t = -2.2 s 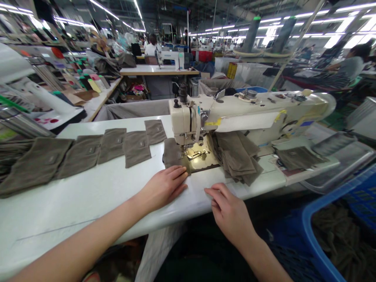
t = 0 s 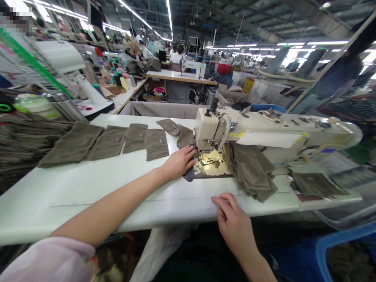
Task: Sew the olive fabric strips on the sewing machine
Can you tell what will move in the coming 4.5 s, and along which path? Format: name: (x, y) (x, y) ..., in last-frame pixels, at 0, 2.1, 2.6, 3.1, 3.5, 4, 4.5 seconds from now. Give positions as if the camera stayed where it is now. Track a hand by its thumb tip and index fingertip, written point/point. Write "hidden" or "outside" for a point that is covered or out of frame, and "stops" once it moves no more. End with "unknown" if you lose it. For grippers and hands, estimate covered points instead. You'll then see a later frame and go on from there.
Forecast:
bunch of olive fabric pieces: (135, 139) (135, 139) (153, 143) (147, 131) (138, 138) (116, 149) (128, 164)
left hand: (195, 161)/(196, 153) (173, 142)/(175, 143) (156, 159)/(158, 161) (142, 149)/(145, 150) (136, 153)/(137, 152) (119, 168)/(112, 165) (82, 170)/(90, 169)

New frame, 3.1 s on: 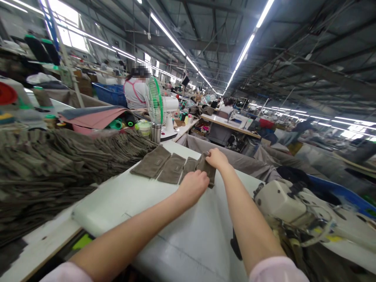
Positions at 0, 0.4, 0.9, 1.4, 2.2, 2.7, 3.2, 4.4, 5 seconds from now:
bunch of olive fabric pieces: (204, 168) (193, 170) (174, 172) (179, 192) (183, 191) (181, 190) (180, 190) (177, 190) (180, 193)
small stack of olive fabric pieces: (152, 161) (152, 161) (152, 161) (152, 161) (154, 165) (155, 163) (156, 162) (155, 167) (156, 178)
left hand: (202, 187)/(202, 188) (192, 185)/(192, 185) (177, 194)/(172, 189) (159, 186)/(161, 186) (150, 169)/(144, 168) unknown
right hand: (203, 160)/(206, 156) (192, 161)/(194, 158) (177, 163)/(180, 160) (183, 177)/(185, 175) stops

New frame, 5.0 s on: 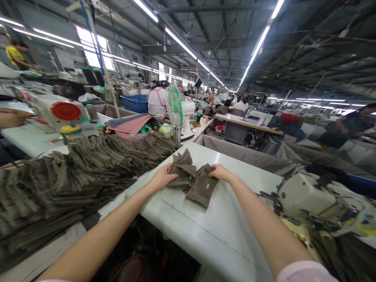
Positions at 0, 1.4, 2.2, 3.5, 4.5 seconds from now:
bunch of olive fabric pieces: (202, 186) (194, 192) (178, 183) (214, 205) (218, 215)
small stack of olive fabric pieces: (182, 171) (175, 174) hidden hidden hidden
small thread snips: hidden hidden hidden (257, 242) (280, 269)
left hand: (177, 175)/(179, 167) (183, 172)/(189, 178) (171, 185)/(166, 175) (207, 222)/(205, 205) (201, 226)/(203, 203)
right hand: (205, 171)/(206, 169) (206, 171)/(207, 167) (179, 167)/(181, 166) (239, 226)/(235, 229) (256, 249)/(252, 247)

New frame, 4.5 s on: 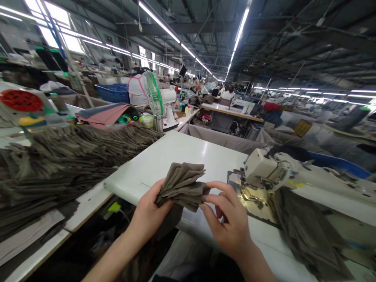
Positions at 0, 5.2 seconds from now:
small thread snips: (220, 215) (192, 203)
left hand: (169, 198)/(174, 181) (132, 145)/(120, 135)
right hand: (207, 206)/(203, 204) (185, 199)/(187, 205)

